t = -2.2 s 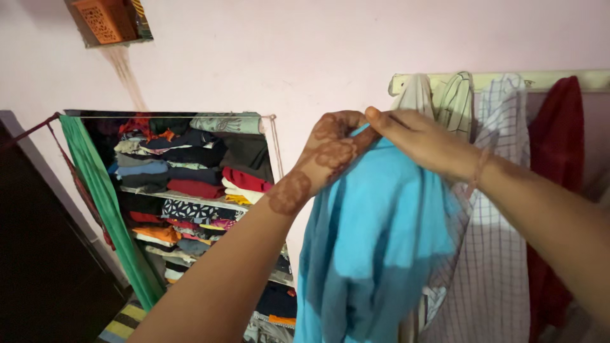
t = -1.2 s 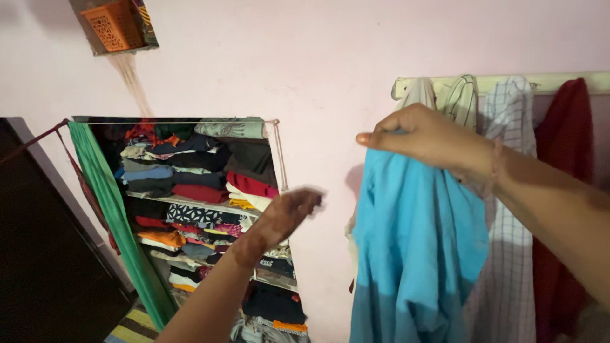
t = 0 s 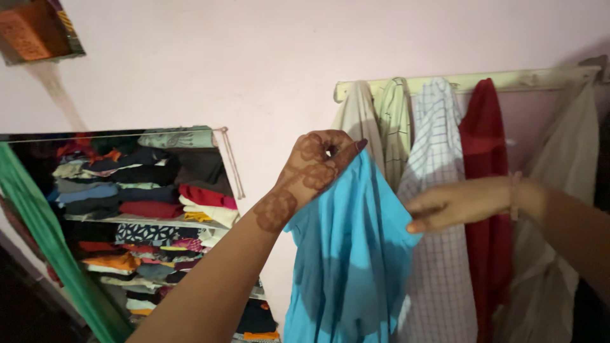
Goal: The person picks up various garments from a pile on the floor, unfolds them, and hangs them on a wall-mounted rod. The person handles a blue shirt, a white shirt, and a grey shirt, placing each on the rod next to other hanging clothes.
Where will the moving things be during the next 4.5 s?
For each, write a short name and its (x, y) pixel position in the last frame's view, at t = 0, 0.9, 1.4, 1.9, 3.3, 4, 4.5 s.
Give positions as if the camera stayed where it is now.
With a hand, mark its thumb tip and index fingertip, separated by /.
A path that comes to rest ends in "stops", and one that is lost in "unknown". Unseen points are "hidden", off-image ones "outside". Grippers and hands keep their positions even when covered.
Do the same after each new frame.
turquoise blue shirt: (351, 257) (518, 255) (589, 261) (544, 243) (456, 165) (452, 181) (440, 212)
left hand: (356, 152)/(349, 165) (443, 176)/(445, 187) (417, 194)/(439, 178) (466, 184)/(485, 176) (429, 61)/(425, 64) (419, 94)/(421, 89) (400, 135)/(407, 132)
right hand: (413, 230)/(396, 224) (511, 122)/(506, 146) (564, 141)/(555, 161) (531, 162)/(526, 166) (463, 64)/(456, 58) (466, 87)/(458, 86) (463, 143)/(451, 145)

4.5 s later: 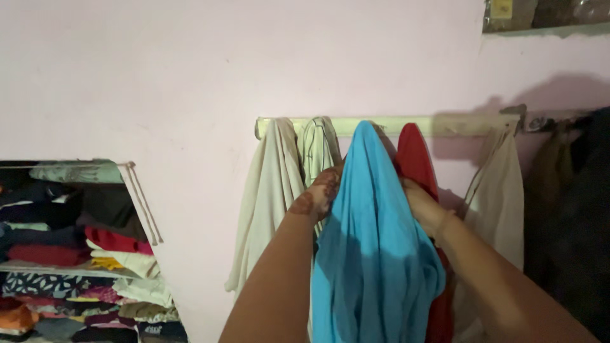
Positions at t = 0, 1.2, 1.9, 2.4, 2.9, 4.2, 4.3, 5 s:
turquoise blue shirt: (375, 252) (369, 257) (359, 275) (360, 269) (359, 263) (359, 283) (359, 279) (373, 273)
left hand: (335, 169)/(342, 166) (342, 284)/(333, 265) (300, 269)/(308, 277) (298, 284)/(287, 282) (320, 329)/(315, 321) (285, 327)/(283, 322) (281, 332)/(274, 329) (347, 272)/(335, 243)
right hand: (388, 184)/(378, 184) (385, 276)/(394, 255) (404, 276)/(390, 271) (415, 277)/(413, 275) (407, 301)/(406, 299) (415, 309)/(413, 307) (419, 312)/(419, 316) (430, 280)/(443, 253)

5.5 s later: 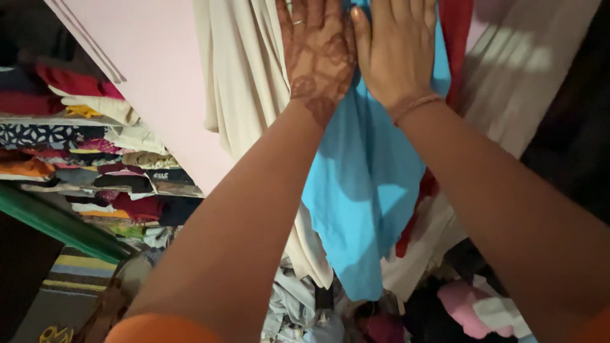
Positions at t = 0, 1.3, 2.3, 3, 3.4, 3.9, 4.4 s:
turquoise blue shirt: (367, 143) (367, 143) (367, 143) (358, 109) (360, 122) (360, 142) (366, 143)
left hand: (348, 19)/outside (348, 47)/(339, 11) (304, 142)/(324, 104) (343, 193)/(313, 173) (320, 205)/(318, 202) (299, 209)/(300, 208) (264, 221)/(260, 221)
right hand: (359, 13)/outside (360, 52)/(379, 13) (356, 142)/(367, 109) (367, 192)/(394, 161) (384, 191)/(393, 176) (404, 194)/(397, 188) (360, 212)/(377, 196)

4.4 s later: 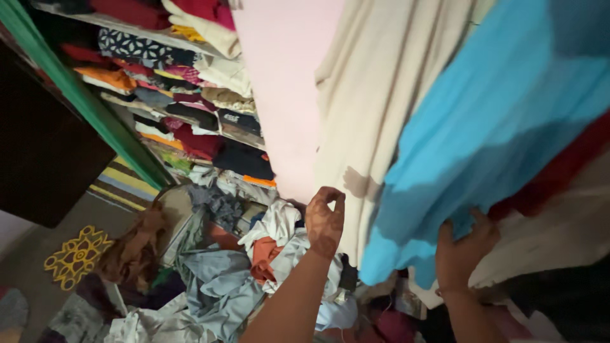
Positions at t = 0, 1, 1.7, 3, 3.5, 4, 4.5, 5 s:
turquoise blue shirt: (481, 148) (399, 228) hidden hidden hidden hidden hidden hidden
white fine-checked shirt: (274, 224) (274, 224) (274, 224) (274, 224) (274, 224) (271, 198) (255, 201) (233, 216)
left hand: (342, 196)/(338, 194) (230, 275)/(229, 274) (244, 304)/(242, 302) (257, 276)/(256, 274) (262, 270)/(260, 268) (249, 253)/(249, 253) (244, 241)/(244, 241) (247, 252)/(238, 238)
right hand: (450, 221)/(474, 209) (307, 265)/(308, 259) (299, 278)/(299, 275) (283, 235)/(285, 234) (289, 225)/(292, 215) (291, 216)/(296, 206) (278, 213)/(278, 212) (255, 243)/(255, 241)

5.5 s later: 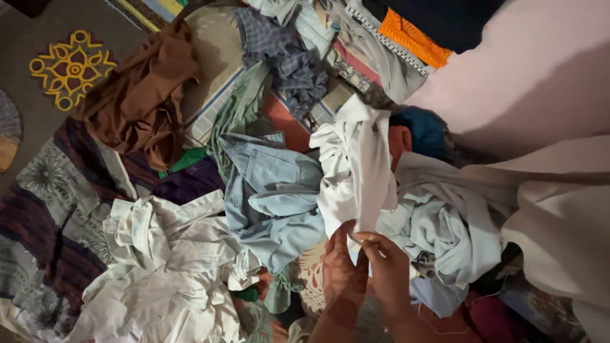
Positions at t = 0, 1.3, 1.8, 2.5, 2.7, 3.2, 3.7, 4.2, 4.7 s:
white fine-checked shirt: (356, 171) (382, 205) (410, 223) (456, 244) (461, 250) (440, 244) (447, 244) (453, 253) (467, 250)
left hand: (363, 249)/(351, 222) (361, 296)/(347, 258) (396, 277)/(380, 254) (411, 316)/(390, 261) (416, 304)/(364, 253) (364, 287)/(340, 248) (349, 286)/(341, 257) (398, 303)/(405, 269) (417, 325)/(398, 269)
right hand: (367, 244)/(360, 238) (352, 311)/(346, 294) (381, 320)/(384, 315) (434, 306)/(417, 314) (450, 322)/(420, 319) (482, 340)/(452, 305) (463, 329)/(468, 281) (438, 336)/(477, 288) (446, 333)/(448, 293)

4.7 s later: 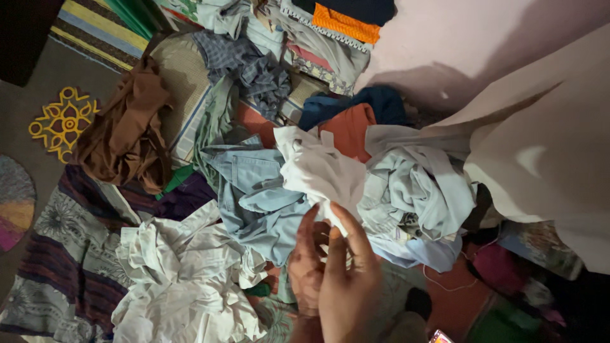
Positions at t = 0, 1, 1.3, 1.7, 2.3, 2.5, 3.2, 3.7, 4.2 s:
white fine-checked shirt: (322, 173) (315, 194) (313, 198) (331, 200) (302, 229) (306, 233) (294, 216) (289, 221) (306, 215)
left hand: (332, 242)/(313, 207) (314, 244)/(290, 225) (252, 247)/(248, 231) (303, 251)/(285, 224) (217, 236)/(222, 222) (180, 244)/(187, 227) (138, 271)/(133, 271) (122, 276)/(113, 274) (112, 285)/(100, 275)
right hand: (333, 234)/(333, 209) (305, 253)/(304, 225) (341, 235)/(347, 209) (369, 221)/(379, 195) (338, 273)/(340, 230) (348, 277)/(350, 234) (388, 212)/(407, 191) (378, 212)/(396, 190) (408, 195)/(427, 169)

